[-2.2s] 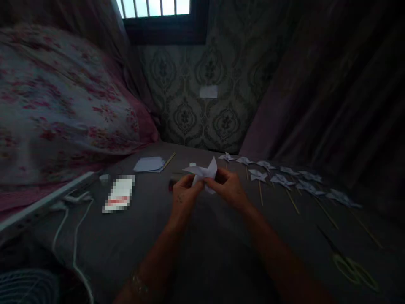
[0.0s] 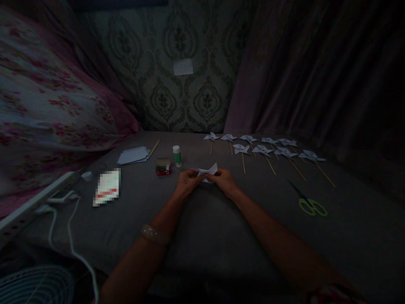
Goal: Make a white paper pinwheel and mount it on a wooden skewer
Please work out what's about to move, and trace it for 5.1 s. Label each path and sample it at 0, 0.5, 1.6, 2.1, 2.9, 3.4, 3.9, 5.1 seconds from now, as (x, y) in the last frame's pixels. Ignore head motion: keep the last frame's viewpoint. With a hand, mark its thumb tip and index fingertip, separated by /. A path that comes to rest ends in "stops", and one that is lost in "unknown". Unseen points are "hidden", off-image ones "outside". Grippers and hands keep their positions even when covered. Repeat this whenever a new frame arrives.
white paper pinwheel: (207, 173) (208, 174) (208, 171) (221, 167) (232, 172) (225, 174) (221, 170) (239, 142)
wooden skewer: (153, 149) (153, 149) (153, 149) (154, 149) (155, 147) (153, 147) (176, 135) (218, 165)
left hand: (210, 175)/(205, 175) (209, 177)/(206, 176) (189, 160)/(190, 164) (151, 151)/(153, 151) (151, 151)/(151, 152) (152, 150)/(152, 150) (181, 145)/(180, 146) (217, 176)/(217, 175)
right hand: (204, 175)/(205, 173) (204, 176)/(205, 174) (206, 170)/(207, 172) (217, 167)/(218, 168) (227, 166)/(227, 173) (221, 170)/(222, 174) (221, 169)/(220, 169) (241, 135)/(240, 138)

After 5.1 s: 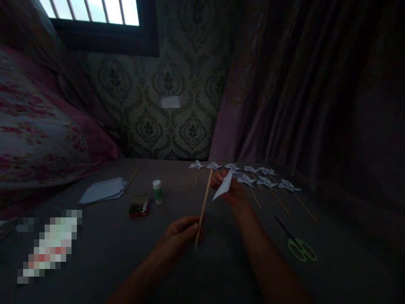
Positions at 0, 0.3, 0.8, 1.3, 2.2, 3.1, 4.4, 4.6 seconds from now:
white paper pinwheel: (225, 184) (222, 184) (220, 184) (217, 184) (217, 186) (216, 185) (202, 188) (198, 188)
wooden skewer: (203, 209) (204, 209) (200, 203) (204, 206) (204, 208) (203, 208) (197, 232) (192, 238)
left hand: (202, 225)/(203, 221) (202, 227)/(203, 223) (199, 220)/(200, 220) (201, 223)/(204, 226) (201, 223)/(205, 226) (202, 225)/(204, 225) (192, 206)/(192, 203) (195, 200)/(194, 190)
right hand: (226, 178)/(225, 178) (227, 180)/(222, 176) (224, 179)/(221, 177) (219, 180)/(218, 177) (219, 181)/(217, 178) (217, 181)/(216, 176) (199, 189)/(202, 187) (195, 191)/(197, 186)

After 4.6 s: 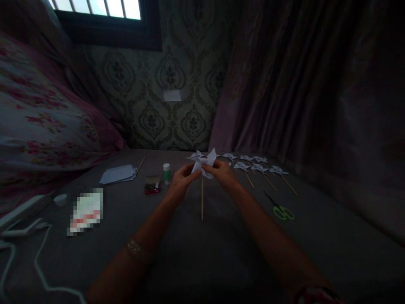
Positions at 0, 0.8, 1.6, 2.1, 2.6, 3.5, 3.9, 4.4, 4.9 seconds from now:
white paper pinwheel: (204, 164) (212, 171) (217, 185) (214, 185) (212, 168) (208, 157) (207, 159) (205, 159) (208, 157)
wooden skewer: (202, 193) (206, 199) (208, 209) (207, 209) (207, 198) (204, 182) (203, 185) (202, 184) (202, 179)
left hand: (202, 171)/(200, 166) (212, 179)/(211, 175) (212, 195)/(211, 190) (210, 193)/(211, 192) (212, 178)/(210, 176) (207, 197)/(206, 198) (206, 198)/(206, 200) (204, 197)/(205, 202) (200, 194)/(202, 196)
right hand: (202, 166)/(202, 164) (207, 176)/(207, 171) (211, 192)/(210, 188) (210, 191)/(209, 188) (209, 173)/(207, 171) (208, 156)/(209, 159) stops

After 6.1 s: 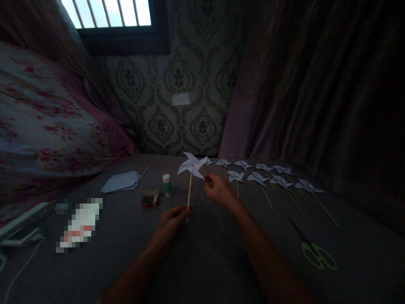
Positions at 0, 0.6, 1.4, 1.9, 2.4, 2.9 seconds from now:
white paper pinwheel: (192, 165) (199, 167) (214, 165) (230, 191) (232, 191) (231, 181)
wooden skewer: (189, 194) (193, 196) (200, 191) (207, 195) (208, 197) (208, 201)
left hand: (194, 208)/(194, 210) (196, 210)/(196, 213) (194, 210)/(197, 210) (187, 208)/(191, 205) (182, 210)/(187, 202) (193, 214)/(198, 215)
right hand: (206, 184)/(202, 178) (215, 182)/(212, 174) (240, 165)/(234, 149) (230, 181)/(226, 165) (230, 183)/(226, 175) (227, 183)/(225, 180)

